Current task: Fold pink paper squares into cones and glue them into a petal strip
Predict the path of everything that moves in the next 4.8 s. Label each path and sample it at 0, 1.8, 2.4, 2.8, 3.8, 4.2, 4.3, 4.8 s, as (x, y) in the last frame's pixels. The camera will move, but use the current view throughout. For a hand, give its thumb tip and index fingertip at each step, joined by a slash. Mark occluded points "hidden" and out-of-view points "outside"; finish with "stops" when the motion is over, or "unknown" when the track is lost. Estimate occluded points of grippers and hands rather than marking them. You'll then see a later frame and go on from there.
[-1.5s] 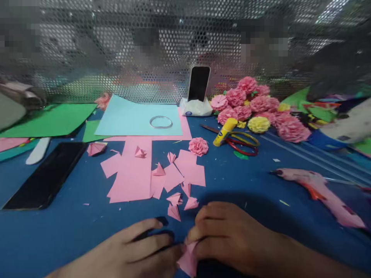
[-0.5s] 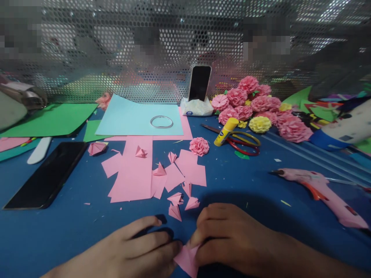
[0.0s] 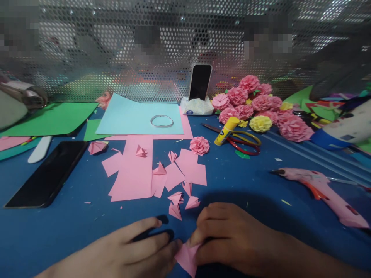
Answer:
small pink paper square: (188, 257) (186, 254) (188, 254) (185, 253) (185, 241) stops
right hand: (204, 249)/(195, 260) (210, 266)/(200, 264) (224, 256)/(209, 256) (192, 248)/(198, 244) (192, 248)/(191, 236) (201, 235)/(195, 240) (201, 235)/(196, 240) (192, 230)/(190, 231)

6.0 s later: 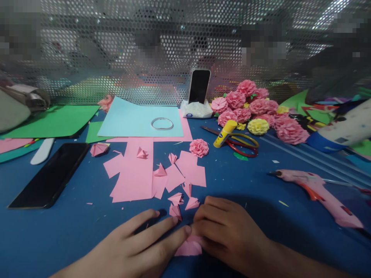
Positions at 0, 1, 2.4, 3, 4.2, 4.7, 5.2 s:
small pink paper square: (190, 245) (184, 244) (175, 239) (187, 243) (185, 237) (187, 239) (185, 229)
left hand: (169, 256)/(184, 242) (163, 258)/(176, 247) (169, 248)/(172, 250) (166, 257)/(181, 251) (167, 262)/(193, 247) (169, 256)/(184, 244) (164, 250)/(183, 244)
right hand: (193, 233)/(194, 237) (202, 245)/(189, 245) (196, 257)/(180, 251) (212, 261)/(205, 256) (196, 236)/(201, 245) (196, 233)/(198, 241) (199, 231)/(204, 236)

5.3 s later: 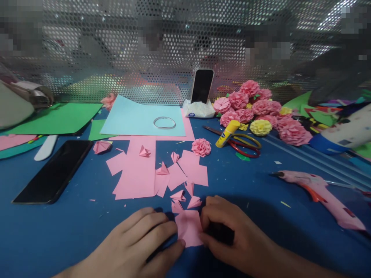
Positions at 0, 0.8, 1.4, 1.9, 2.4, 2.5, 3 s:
small pink paper square: (189, 229) (190, 231) (189, 240) (189, 240) (190, 238) (189, 239) (189, 241)
left hand: (171, 250)/(185, 243) (175, 252)/(188, 242) (173, 266)/(185, 253) (175, 259)/(192, 255) (174, 261)/(185, 256) (174, 260)/(185, 255) (171, 257)/(185, 254)
right hand: (202, 231)/(208, 238) (191, 249)/(200, 237) (193, 260)/(194, 239) (193, 257)/(197, 240) (194, 249)/(183, 226) (194, 246)/(182, 228) (197, 251)/(183, 237)

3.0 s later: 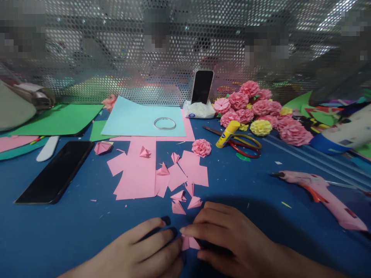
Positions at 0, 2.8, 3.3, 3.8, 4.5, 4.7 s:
small pink paper square: (190, 242) (201, 258) (201, 261) (199, 256) stops
right hand: (197, 251)/(184, 237) (195, 247)/(200, 252) (196, 255)/(201, 262) (202, 253)/(209, 261) (204, 258)/(207, 262) (202, 254)/(209, 259)

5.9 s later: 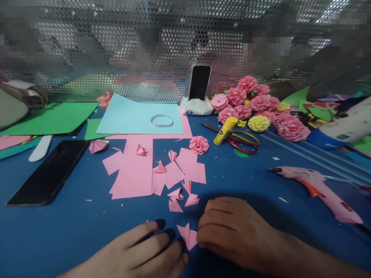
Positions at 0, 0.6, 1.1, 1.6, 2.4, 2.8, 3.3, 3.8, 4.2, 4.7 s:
small pink paper square: (188, 236) (189, 236) (190, 236) (187, 233) (187, 234) (188, 233) (189, 232) (189, 232) (189, 234) (192, 250)
left hand: (170, 267)/(185, 256) (177, 258)/(189, 241) (177, 261)/(189, 245) (173, 248)/(190, 244) (177, 249)/(193, 245) (177, 254)/(192, 251) (179, 258)/(195, 259) unknown
right hand: (201, 237)/(201, 241) (201, 232)/(200, 238) (193, 229)/(193, 234) (189, 230)/(190, 229) (194, 227)/(194, 232) (193, 225)/(191, 226) (201, 245)/(194, 240) (204, 235)/(206, 242) (198, 226)/(186, 221) (202, 250)/(208, 258)

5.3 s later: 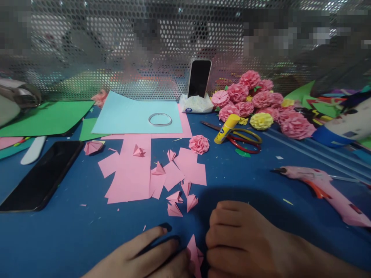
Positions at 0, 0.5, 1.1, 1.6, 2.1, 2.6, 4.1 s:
small pink paper square: (194, 256) (194, 256) (191, 263) stops
left hand: (175, 267)/(190, 265) (175, 266)/(190, 263) (169, 260)/(187, 255) (168, 256)/(182, 255) (167, 257)/(181, 257) (166, 263)/(177, 258) (168, 258)/(184, 257)
right hand: (204, 272)/(218, 262) (201, 256)/(208, 251) (190, 251)/(197, 254) (197, 257)/(204, 263) (199, 256)/(200, 264) (196, 246)/(205, 259) (204, 255)/(210, 269)

